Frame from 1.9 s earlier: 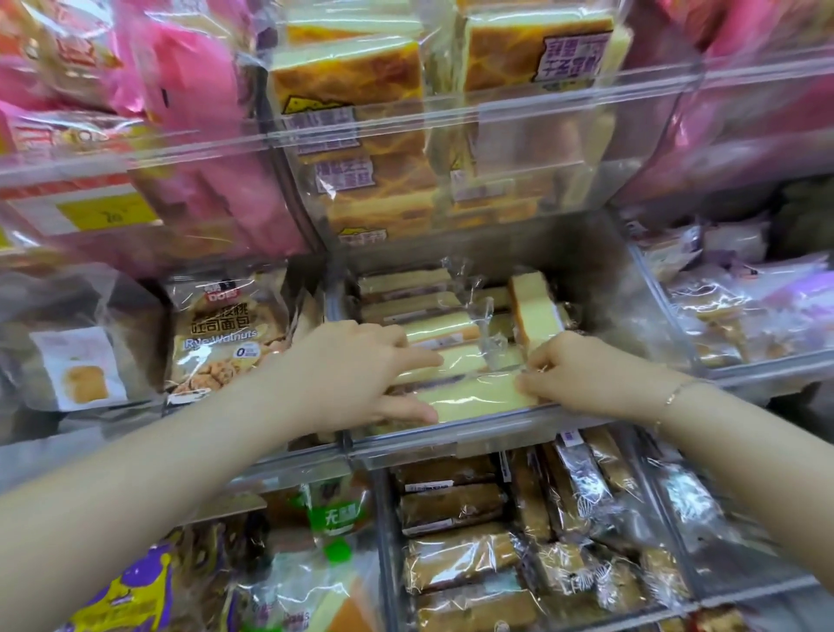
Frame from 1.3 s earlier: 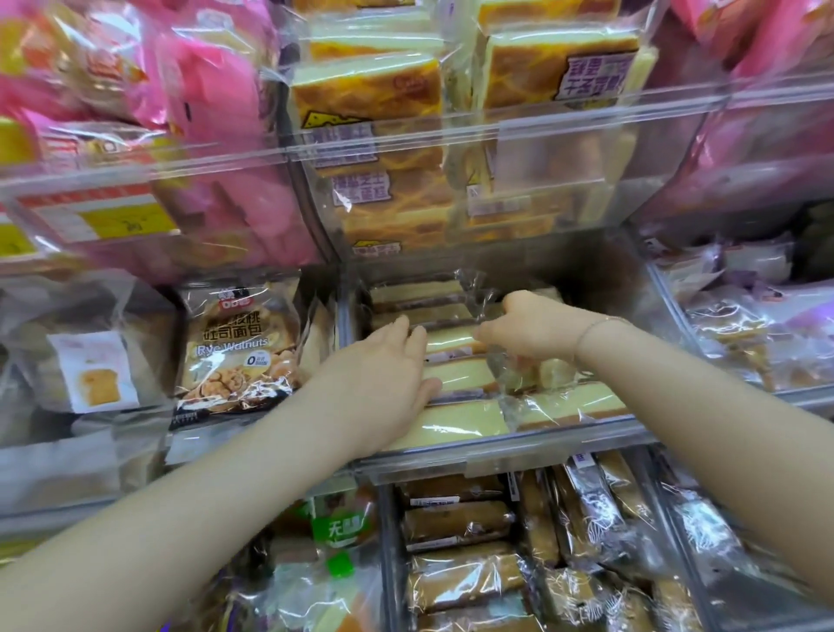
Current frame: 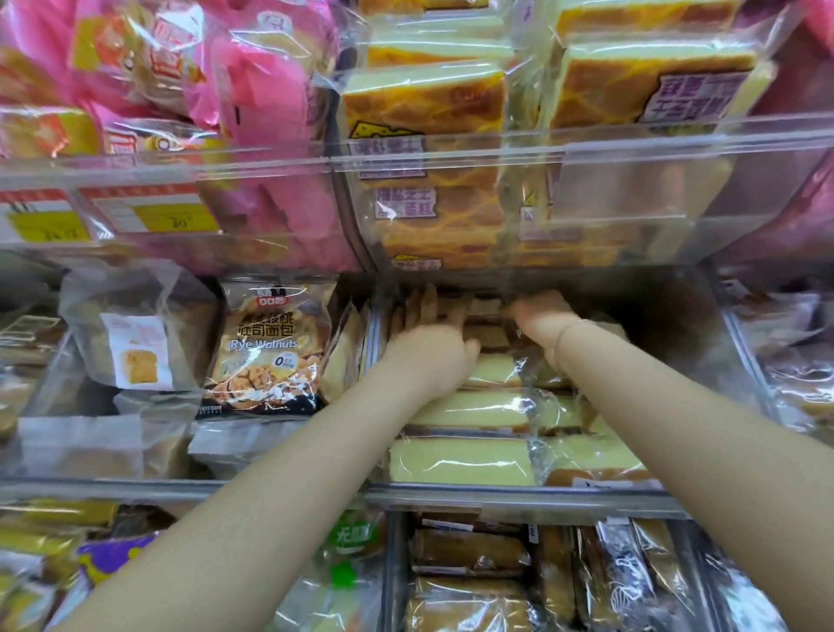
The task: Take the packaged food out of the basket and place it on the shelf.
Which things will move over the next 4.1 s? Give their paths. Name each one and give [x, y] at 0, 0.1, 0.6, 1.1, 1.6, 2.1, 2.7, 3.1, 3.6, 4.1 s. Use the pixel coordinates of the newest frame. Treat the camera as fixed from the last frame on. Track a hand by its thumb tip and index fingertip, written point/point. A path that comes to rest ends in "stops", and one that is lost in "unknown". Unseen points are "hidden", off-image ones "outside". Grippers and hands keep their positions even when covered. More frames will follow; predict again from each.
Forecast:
wrapped yellow sponge cake: [610, 341] [610, 341] [610, 341] [607, 376] [613, 330] [611, 373] [621, 361] [566, 323] stops
left hand: [474, 337]/[466, 294] [473, 336]/[468, 297] [443, 338]/[461, 329] [540, 368]/[550, 356] [649, 385]/[634, 304] [599, 419]/[676, 332] [624, 419]/[614, 308] [530, 334]/[506, 296] [521, 334]/[502, 294] [538, 315]/[559, 294]
right hand: [511, 301]/[506, 310] [506, 297]/[500, 306] [508, 359]/[510, 335] [598, 357]/[602, 319] [691, 293]/[643, 341] [690, 376]/[658, 326] [656, 385]/[624, 306] [603, 326]/[581, 282] [605, 312]/[586, 276] [592, 327]/[590, 289]

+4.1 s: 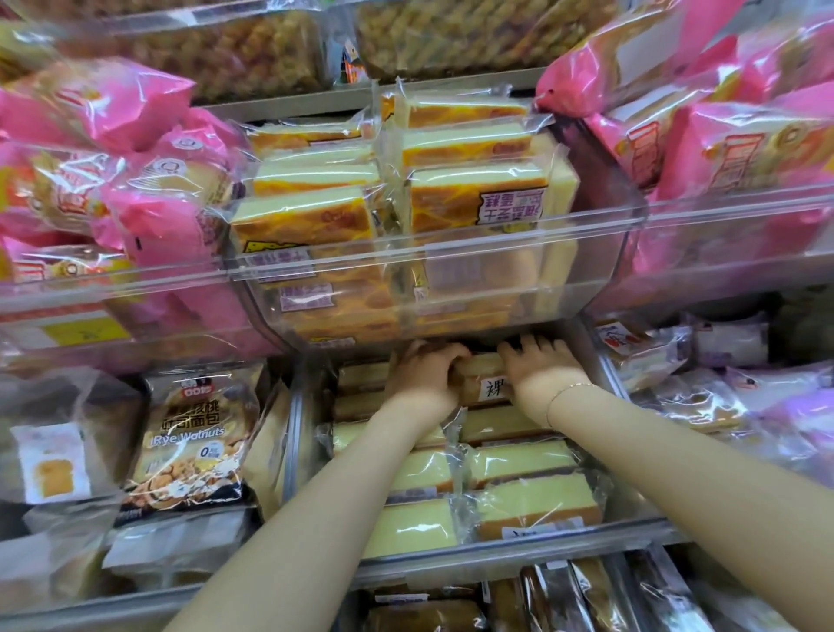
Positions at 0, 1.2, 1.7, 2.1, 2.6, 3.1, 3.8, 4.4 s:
wrapped yellow sponge cake: [485, 378] hidden hidden hidden hidden hidden [505, 368] [505, 368]
wrapped yellow sponge cake: hidden outside outside outside outside hidden [790, 588] [504, 416]
wrapped yellow sponge cake: hidden hidden outside outside outside outside [563, 631] [396, 429]

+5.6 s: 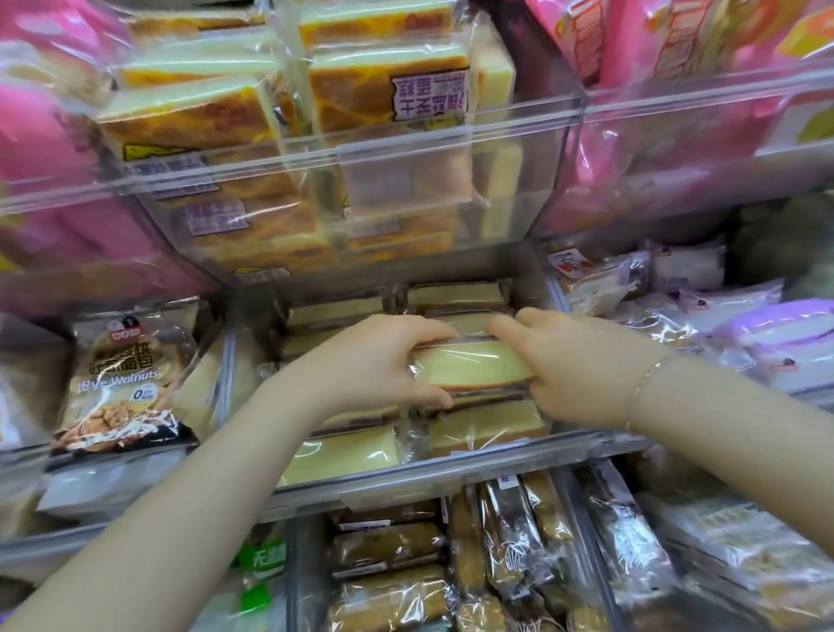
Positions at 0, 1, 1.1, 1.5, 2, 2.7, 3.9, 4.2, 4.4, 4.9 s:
wrapped yellow sponge cake: outside outside outside outside outside outside outside outside outside [559, 587]
left hand: [457, 400]/[467, 329] [453, 315]/[457, 293] [450, 317]/[454, 294] [463, 308]/[465, 284] outside outside outside outside outside outside/[630, 611]
right hand: [522, 375]/[487, 336] [495, 370]/[467, 311] [490, 370]/[466, 307] [474, 349]/[471, 293] outside outside outside outside outside outside/[659, 586]

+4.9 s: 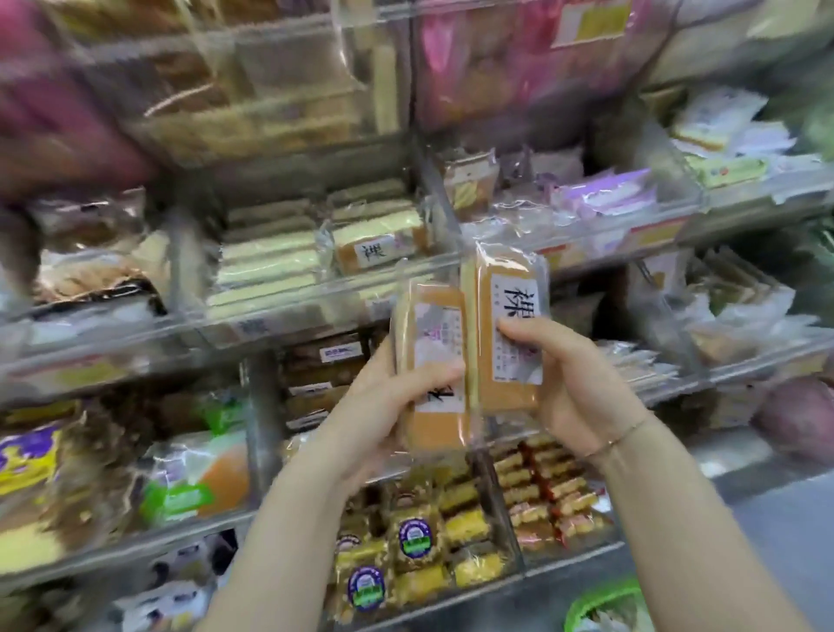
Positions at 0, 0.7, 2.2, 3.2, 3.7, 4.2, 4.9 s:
wrapped yellow sponge cake: [508, 328] [384, 224] [375, 233] [362, 257] [377, 246] [381, 249] [387, 254]
wrapped yellow sponge cake: [434, 365] [267, 191] [327, 202] [395, 215] [375, 255] [387, 264] [387, 264]
left hand: [460, 368]/[453, 333] [291, 209]/[279, 170] [335, 194]/[347, 192] [356, 239]/[359, 239] [353, 236]/[353, 238] [350, 240]/[345, 245] [351, 211]/[361, 209]
right hand: [501, 331]/[468, 314] [382, 239]/[366, 210] [346, 197]/[347, 163] [419, 214]/[403, 181] [384, 242]/[386, 240] [419, 246]/[413, 258] [403, 200]/[397, 206]

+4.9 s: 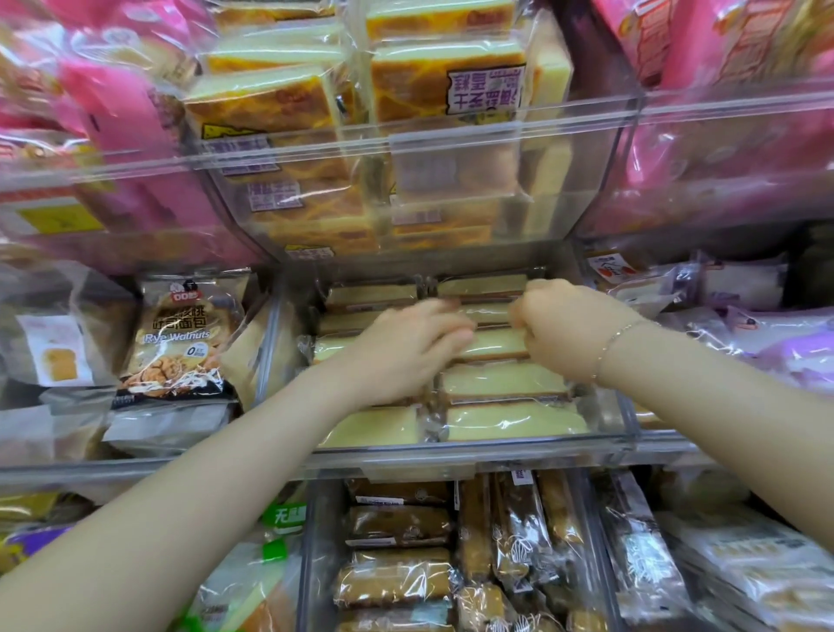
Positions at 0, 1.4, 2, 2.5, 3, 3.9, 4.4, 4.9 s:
left hand: [471, 334]/[478, 321] [453, 299]/[461, 289] [445, 283]/[449, 286] [443, 284]/[447, 279] [446, 275]/[446, 280] [451, 289]/[449, 297] [458, 346]/[457, 335] [452, 324]/[450, 324]
right hand: [538, 323]/[526, 327] [530, 290]/[510, 280] [535, 282]/[514, 276] [525, 279]/[517, 278] [512, 271]/[500, 257] [529, 291]/[516, 289] [548, 333]/[528, 324] [539, 309]/[538, 319]

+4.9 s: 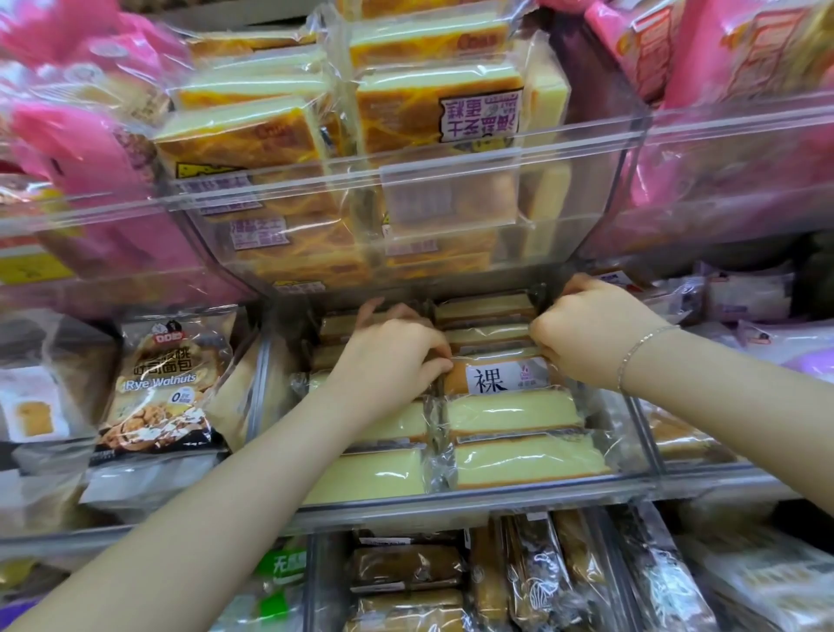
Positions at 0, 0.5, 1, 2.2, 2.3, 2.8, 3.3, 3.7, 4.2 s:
left hand: [454, 353]/[452, 352] [471, 404]/[462, 395] [467, 405]/[451, 407] [476, 475]/[461, 457] [476, 464]/[460, 457] [471, 444]/[468, 436] [499, 478]/[486, 439] [500, 476]/[494, 440] [495, 476]/[488, 445]
right hand: [546, 333]/[544, 344] [541, 394]/[527, 385] [543, 401]/[533, 389] [573, 457]/[560, 439] [564, 444]/[567, 439] [549, 415]/[564, 416] [561, 445]/[576, 429] [571, 428]/[574, 428] [581, 415]/[576, 431]

